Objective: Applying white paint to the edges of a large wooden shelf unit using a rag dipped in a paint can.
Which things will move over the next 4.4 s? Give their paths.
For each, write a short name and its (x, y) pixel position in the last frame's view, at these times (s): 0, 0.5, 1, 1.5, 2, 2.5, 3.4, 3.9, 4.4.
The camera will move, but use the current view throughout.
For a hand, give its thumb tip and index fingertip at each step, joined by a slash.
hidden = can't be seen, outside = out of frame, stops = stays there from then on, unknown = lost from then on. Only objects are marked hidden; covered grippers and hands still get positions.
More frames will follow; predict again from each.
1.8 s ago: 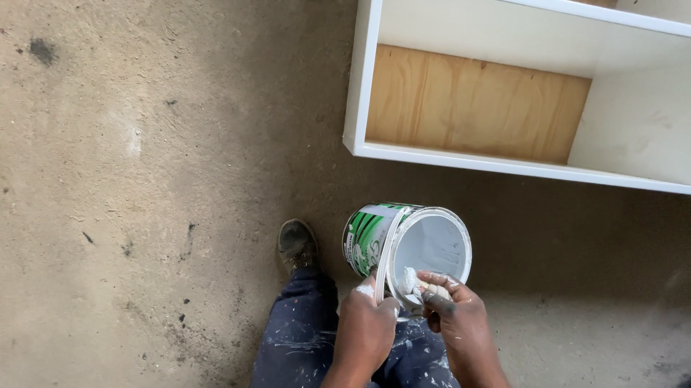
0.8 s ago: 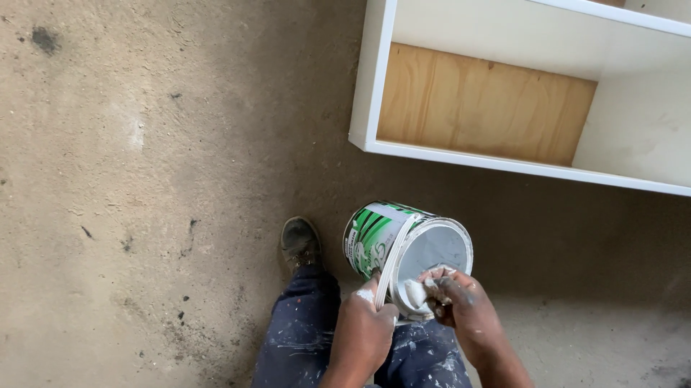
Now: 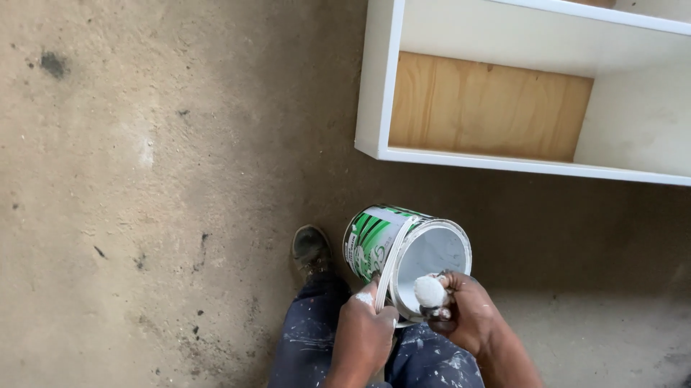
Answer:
green and white paint can: (408, 259) (410, 257) (431, 236) (434, 213) (413, 205) (416, 189) stops
paint-soaked wadded rag: (432, 294) (404, 283) (431, 261) (449, 233) (419, 216) (417, 228) (422, 234) (420, 229) (423, 224)
left hand: (387, 309)/(371, 275) (382, 305)/(383, 272) (399, 282)/(396, 253) (399, 246)/(391, 222) (372, 238)/(371, 230) (381, 229)/(382, 236) (410, 241)/(408, 240) (406, 233)/(408, 235) (412, 227)/(412, 230)
right hand: (441, 289)/(440, 285) (416, 283)/(410, 282) (440, 263)/(436, 255) (457, 234)/(454, 230) (434, 219)/(425, 215) (434, 230)/(422, 226) (436, 239)/(428, 227) (433, 237)/(426, 223) (442, 232)/(429, 220)

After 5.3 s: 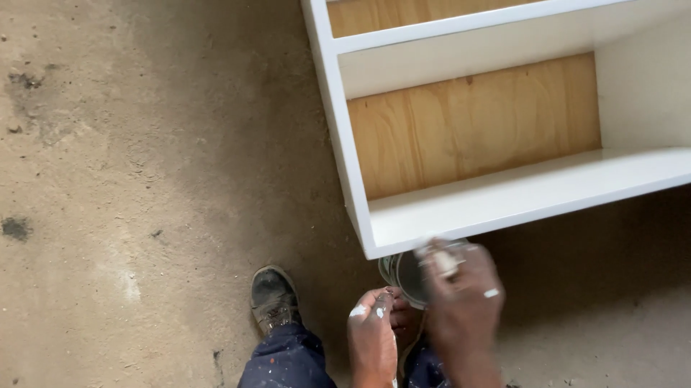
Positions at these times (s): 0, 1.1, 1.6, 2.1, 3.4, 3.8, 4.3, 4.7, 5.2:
green and white paint can: (412, 272) (412, 272) (412, 272) (412, 272) (412, 272) (412, 272) (412, 272) (413, 297) (325, 317)
paint-soaked wadded rag: (443, 260) (367, 315) (308, 266) (328, 264) (428, 332) (453, 313) (429, 314) (428, 327) (377, 327)
left hand: (388, 295)/(403, 293) (316, 338)/(321, 337) (260, 319)/(267, 311) (231, 289)/(290, 297) (296, 328)/(344, 328) (358, 298)/(360, 294) (369, 274)/(372, 259) (367, 328)/(365, 308) (293, 356)/(294, 333)
right hand: (429, 256)/(435, 249) (359, 323)/(365, 308) (318, 270)/(303, 251) (342, 268)/(326, 246) (445, 337)/(416, 307) (464, 313)/(447, 302) (443, 314)/(430, 303) (442, 330)/(436, 323) (377, 329)/(375, 323)

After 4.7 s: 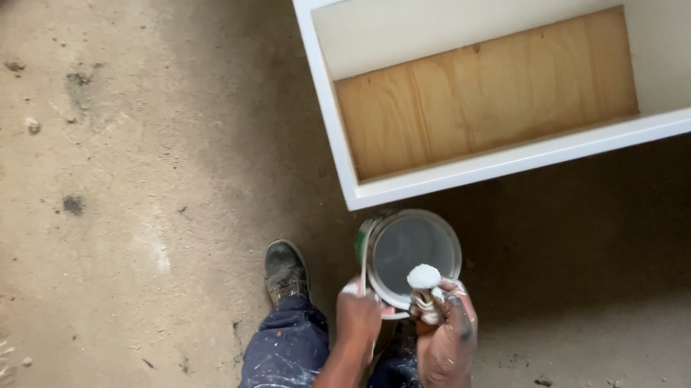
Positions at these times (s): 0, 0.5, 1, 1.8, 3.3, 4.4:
green and white paint can: (409, 259) (318, 273) (280, 262) (242, 257) (235, 253) (243, 255)
paint-soaked wadded rag: (424, 289) (372, 287) (345, 290) (332, 234) (279, 276) (297, 286)
left hand: (373, 299)/(373, 281) (299, 321)/(302, 303) (302, 317)/(309, 280) (271, 310)/(282, 274) (270, 308)/(273, 272) (278, 310)/(278, 281)
right hand: (439, 292)/(433, 285) (370, 288)/(370, 284) (342, 298)/(345, 286) (328, 242)/(327, 237) (280, 282)/(272, 280) (302, 281)/(295, 281)

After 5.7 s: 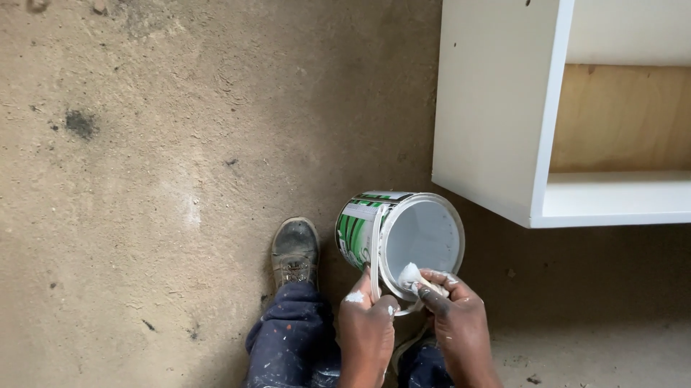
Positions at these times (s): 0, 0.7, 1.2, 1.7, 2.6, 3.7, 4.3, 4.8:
green and white paint can: (401, 244) (403, 237) (408, 237) (399, 231) (397, 232) (402, 212) (410, 163) (415, 190)
paint-soaked wadded rag: (418, 280) (436, 278) (446, 282) (461, 270) (422, 279) (547, 247) (577, 13) (565, 242)
left hand: (390, 303)/(370, 265) (391, 301)/(388, 257) (393, 301)/(388, 255) (387, 297)/(371, 254) (387, 296)/(368, 256) (397, 278)/(383, 249) (404, 235)/(375, 209) (396, 262)/(366, 226)
right hand: (419, 285)/(419, 276) (451, 278)/(445, 285) (459, 276)/(458, 285) (466, 269)/(462, 271) (433, 271)/(420, 264) (529, 251)/(533, 236) (568, 22)/(561, 35) (562, 237)/(554, 239)

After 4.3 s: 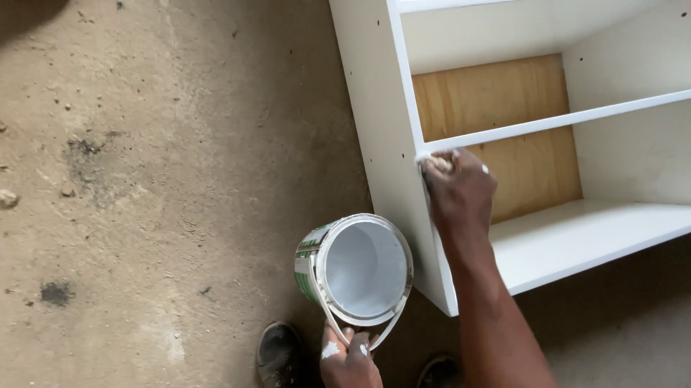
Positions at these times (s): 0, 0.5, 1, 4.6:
green and white paint can: (355, 268) (362, 297) (338, 228) (422, 130)
paint-soaked wadded rag: (434, 163) (478, 323) (429, 204) (551, 188)
left hand: (363, 337)/(336, 314) (358, 372)/(330, 336) (341, 298)/(312, 278) (302, 154)/(334, 153)
right hand: (428, 174)/(431, 173) (474, 321)/(473, 319) (429, 202)/(430, 204) (551, 191)/(554, 187)

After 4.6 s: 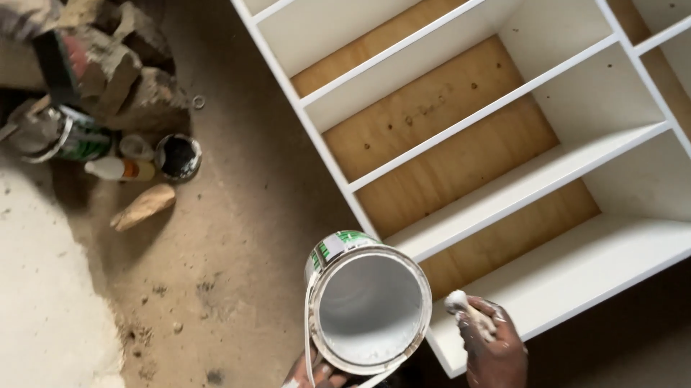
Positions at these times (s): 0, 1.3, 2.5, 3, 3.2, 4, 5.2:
green and white paint can: (367, 302) outside (257, 333) (235, 327) (228, 331) outside (303, 338)
paint-soaked wadded rag: (465, 308) outside (295, 351) (219, 382) (248, 384) outside outside
left hand: (300, 356)/(321, 335) outside outside/(229, 343) outside/(209, 340) outside/(204, 343) outside (246, 371)/(268, 327)
right hand: (463, 313)/(470, 304) outside (304, 349)/(298, 338) (235, 356)/(228, 373) (257, 375)/(251, 364) outside outside/(371, 385)

